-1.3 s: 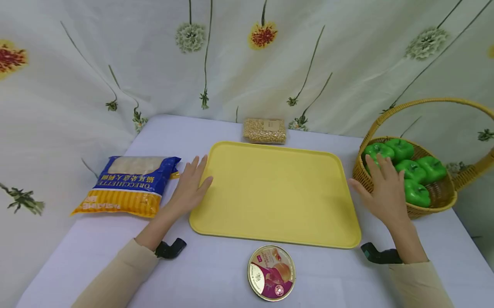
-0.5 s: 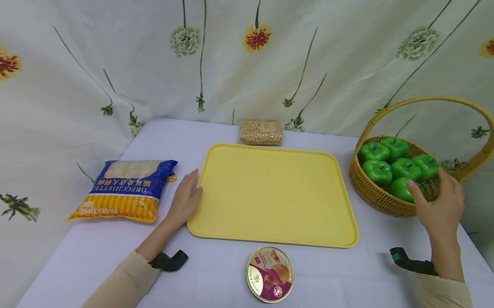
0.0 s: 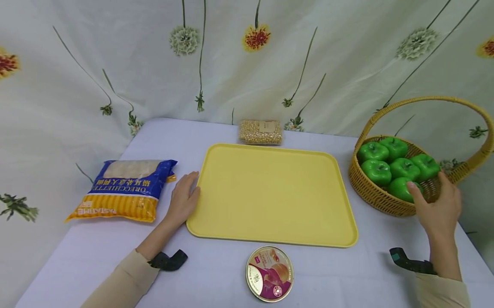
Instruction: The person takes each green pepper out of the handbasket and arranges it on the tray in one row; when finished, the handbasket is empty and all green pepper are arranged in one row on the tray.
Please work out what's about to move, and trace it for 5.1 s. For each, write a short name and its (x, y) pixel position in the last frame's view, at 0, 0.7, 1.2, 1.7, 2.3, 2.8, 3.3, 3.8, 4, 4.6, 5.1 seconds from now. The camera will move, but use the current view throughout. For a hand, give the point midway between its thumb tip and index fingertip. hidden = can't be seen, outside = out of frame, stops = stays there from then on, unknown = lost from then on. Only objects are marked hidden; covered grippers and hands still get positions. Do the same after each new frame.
green bell pepper: (401, 189) (401, 189) (406, 189) (406, 190) (406, 189) (422, 177) (392, 161) (306, 156) (269, 154) (216, 165) (210, 167)
right hand: (417, 179) (410, 183) (405, 183) (399, 185) (399, 184) (417, 170) (387, 153) (297, 150) (260, 150) (204, 162) (199, 164)

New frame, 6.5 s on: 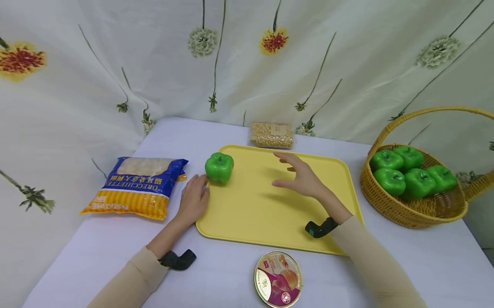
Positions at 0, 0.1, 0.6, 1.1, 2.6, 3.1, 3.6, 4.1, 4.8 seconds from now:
right hand: (263, 167) (278, 168) (343, 165) (387, 164) (379, 174) (379, 174) (378, 173) (378, 173) (391, 167)

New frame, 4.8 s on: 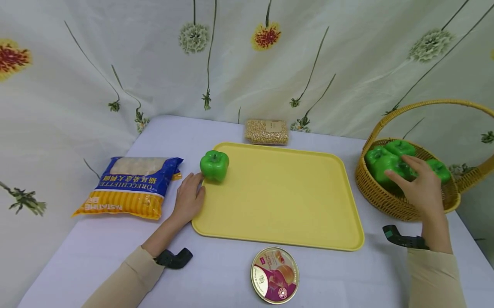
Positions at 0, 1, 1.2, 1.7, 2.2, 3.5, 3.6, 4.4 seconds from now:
green bell pepper: (388, 169) (345, 163) (317, 165) (263, 166) (245, 171) stops
right hand: (385, 162) (339, 157) (309, 159) (252, 162) (234, 166) (235, 165) (235, 164) (311, 162)

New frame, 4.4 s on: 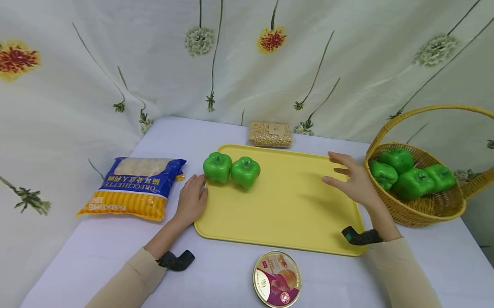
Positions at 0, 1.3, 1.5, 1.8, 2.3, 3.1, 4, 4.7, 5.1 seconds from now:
green bell pepper: (414, 184) (414, 184) (414, 184) (414, 184) (414, 183) (414, 183) (422, 169) (368, 169) (311, 173)
right hand: (315, 165) (422, 174) (421, 176) (418, 176) (415, 178) (413, 179) (423, 167) (363, 166) (307, 170)

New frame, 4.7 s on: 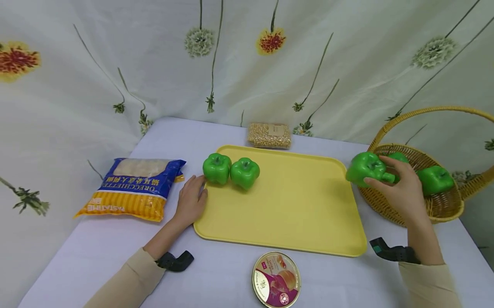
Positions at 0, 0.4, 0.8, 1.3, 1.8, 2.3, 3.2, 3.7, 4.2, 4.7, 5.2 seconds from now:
green bell pepper: (367, 170) (310, 174) (284, 174) (274, 178) stops
right hand: (362, 167) (306, 171) (279, 172) (267, 177) (265, 175) (267, 174) (364, 159) (397, 162) (385, 169) (371, 174) (371, 174)

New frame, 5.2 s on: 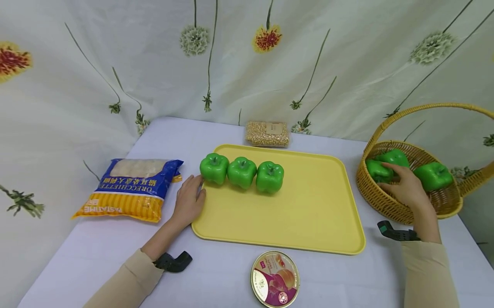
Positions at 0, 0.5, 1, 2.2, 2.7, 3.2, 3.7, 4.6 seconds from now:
green bell pepper: (378, 171) (380, 172) (381, 173) (382, 171) (384, 170) (416, 162) (398, 160) (304, 174)
right hand: (370, 172) (372, 171) (378, 168) (374, 171) (379, 169) (415, 162) (394, 155) (296, 169)

